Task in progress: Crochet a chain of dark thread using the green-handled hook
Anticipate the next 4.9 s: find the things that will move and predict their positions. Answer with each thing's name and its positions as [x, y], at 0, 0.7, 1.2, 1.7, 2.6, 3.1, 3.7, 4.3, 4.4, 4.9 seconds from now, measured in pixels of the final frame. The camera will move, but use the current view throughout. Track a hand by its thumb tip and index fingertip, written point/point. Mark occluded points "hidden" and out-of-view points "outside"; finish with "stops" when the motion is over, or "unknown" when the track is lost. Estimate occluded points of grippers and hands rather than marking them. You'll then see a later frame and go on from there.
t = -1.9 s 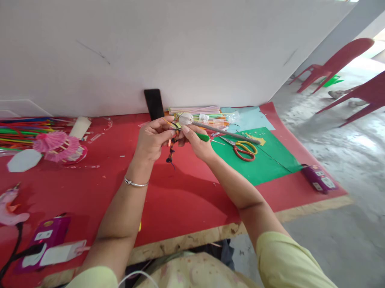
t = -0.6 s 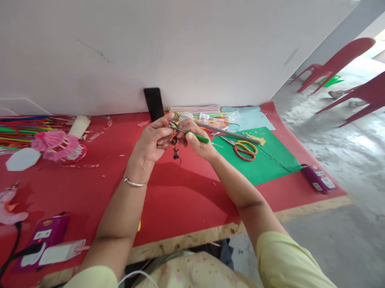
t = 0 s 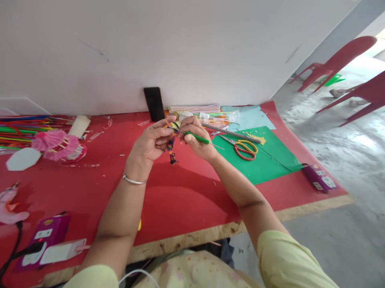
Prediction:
green-handled crochet hook: [199, 138] [199, 144] [204, 141] [205, 133] [198, 140] [203, 130] [208, 129] [193, 147] [190, 147] [204, 140]
dark thread crochet chain with orange and yellow bits: [171, 148] [169, 151] [170, 153] [182, 145] [177, 141] [183, 151] [185, 150] [180, 138] [178, 139] [178, 145]
left hand: [174, 133]/[174, 120] [170, 139]/[174, 124] [171, 144]/[180, 132] [181, 132]/[176, 118] [179, 127]/[172, 114] [179, 135]/[178, 124] [180, 136]/[178, 125] [177, 130]/[174, 118] [175, 134]/[175, 121] [168, 136]/[173, 127]
right hand: [185, 137]/[178, 140] [181, 145]/[177, 144] [185, 143]/[179, 147] [185, 123]/[176, 135] [185, 126]/[180, 136] [189, 114]/[190, 138] [187, 125]/[186, 139] [176, 138]/[179, 139] [176, 142]/[176, 138] [184, 134]/[180, 145]

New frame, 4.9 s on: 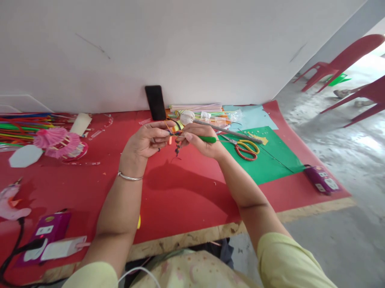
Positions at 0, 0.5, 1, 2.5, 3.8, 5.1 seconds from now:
green-handled crochet hook: [205, 139] [203, 132] [208, 132] [227, 150] [223, 137] [215, 138]
dark thread crochet chain with orange and yellow bits: [178, 144] [177, 147] [174, 148] [194, 150] [189, 149] [183, 148]
left hand: [169, 135]/[173, 126] [177, 130]/[176, 116] [180, 128]/[176, 110] [177, 136]/[189, 123] [185, 130]/[185, 125] [179, 129]/[179, 125]
right hand: [184, 133]/[180, 144] [194, 118]/[182, 135] [189, 119]/[182, 135] [202, 151]/[190, 149] [204, 126]/[191, 137] [197, 130]/[185, 138]

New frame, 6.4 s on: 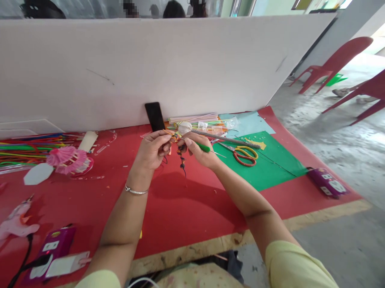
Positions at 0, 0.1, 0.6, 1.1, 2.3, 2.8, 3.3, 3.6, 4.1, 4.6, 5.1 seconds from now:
left hand: [172, 137]/[172, 135] [172, 138]/[172, 135] [172, 137]/[172, 134] [173, 137]/[173, 134] [173, 137]/[173, 133] [174, 138]/[174, 135] [176, 140]/[174, 136] [177, 140]/[174, 135] [178, 136]/[173, 127] [177, 140]/[177, 133] [174, 141]/[171, 130]

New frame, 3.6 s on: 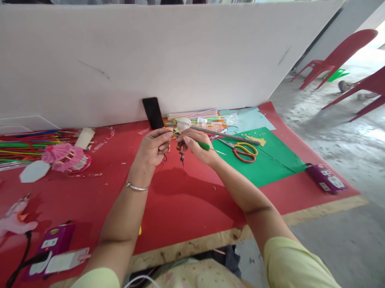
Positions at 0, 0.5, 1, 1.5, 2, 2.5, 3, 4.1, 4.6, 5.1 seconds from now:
dark thread crochet chain with orange and yellow bits: [180, 149] [178, 154] [176, 155] [179, 157] [178, 153] [177, 153] [177, 156] [187, 156] [189, 154] [173, 153]
left hand: [176, 136]/[172, 131] [177, 133]/[171, 122] [175, 136]/[176, 129] [173, 137]/[169, 126] [170, 140]/[172, 129] [170, 142]/[172, 131] [171, 142]/[172, 129] [175, 134]/[174, 124] [177, 138]/[174, 118] [173, 140]/[174, 126]
right hand: [184, 137]/[178, 145] [183, 132]/[179, 142] [183, 137]/[177, 146] [184, 138]/[177, 144] [183, 147]/[176, 145] [185, 149]/[177, 148] [187, 145]/[179, 150] [191, 126]/[183, 144] [194, 127]/[179, 145] [194, 134]/[182, 147]

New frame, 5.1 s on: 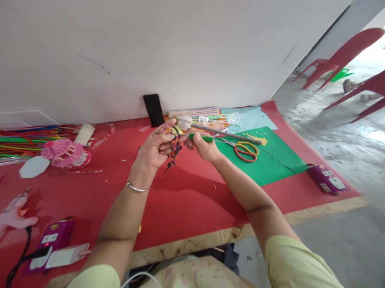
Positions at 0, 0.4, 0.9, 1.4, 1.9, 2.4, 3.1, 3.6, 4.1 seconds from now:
green-handled crochet hook: [202, 138] [204, 142] [200, 138] [201, 141] [202, 143] [202, 146] [198, 152] [200, 151] [206, 141]
left hand: [174, 137]/[176, 123] [174, 138]/[174, 123] [179, 136]/[170, 113] [176, 137]/[173, 114] [175, 137]/[174, 118] [174, 140]/[173, 121] stops
right hand: [196, 132]/[183, 145] [188, 140]/[186, 145] [192, 121]/[182, 141] [193, 136]/[182, 145] [191, 141]/[179, 142] [189, 152]/[180, 142] [183, 156]/[175, 140] [186, 155]/[176, 142] [192, 139]/[182, 147]

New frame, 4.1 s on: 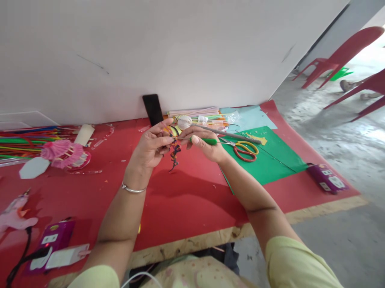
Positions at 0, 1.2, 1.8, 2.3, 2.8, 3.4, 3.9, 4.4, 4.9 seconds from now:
left hand: [174, 140]/[172, 121] [174, 138]/[170, 120] [175, 138]/[171, 121] [178, 138]/[174, 121] [178, 131]/[170, 117] [177, 135]/[170, 117] [179, 138]/[170, 115] [182, 137]/[169, 114] [184, 136]/[168, 114]
right hand: [191, 139]/[181, 147] [193, 134]/[183, 143] [192, 135]/[183, 145] [189, 139]/[181, 146] [187, 133]/[180, 144] [190, 131]/[181, 144] [189, 129]/[181, 143] [188, 130]/[180, 144] [189, 134]/[183, 143]

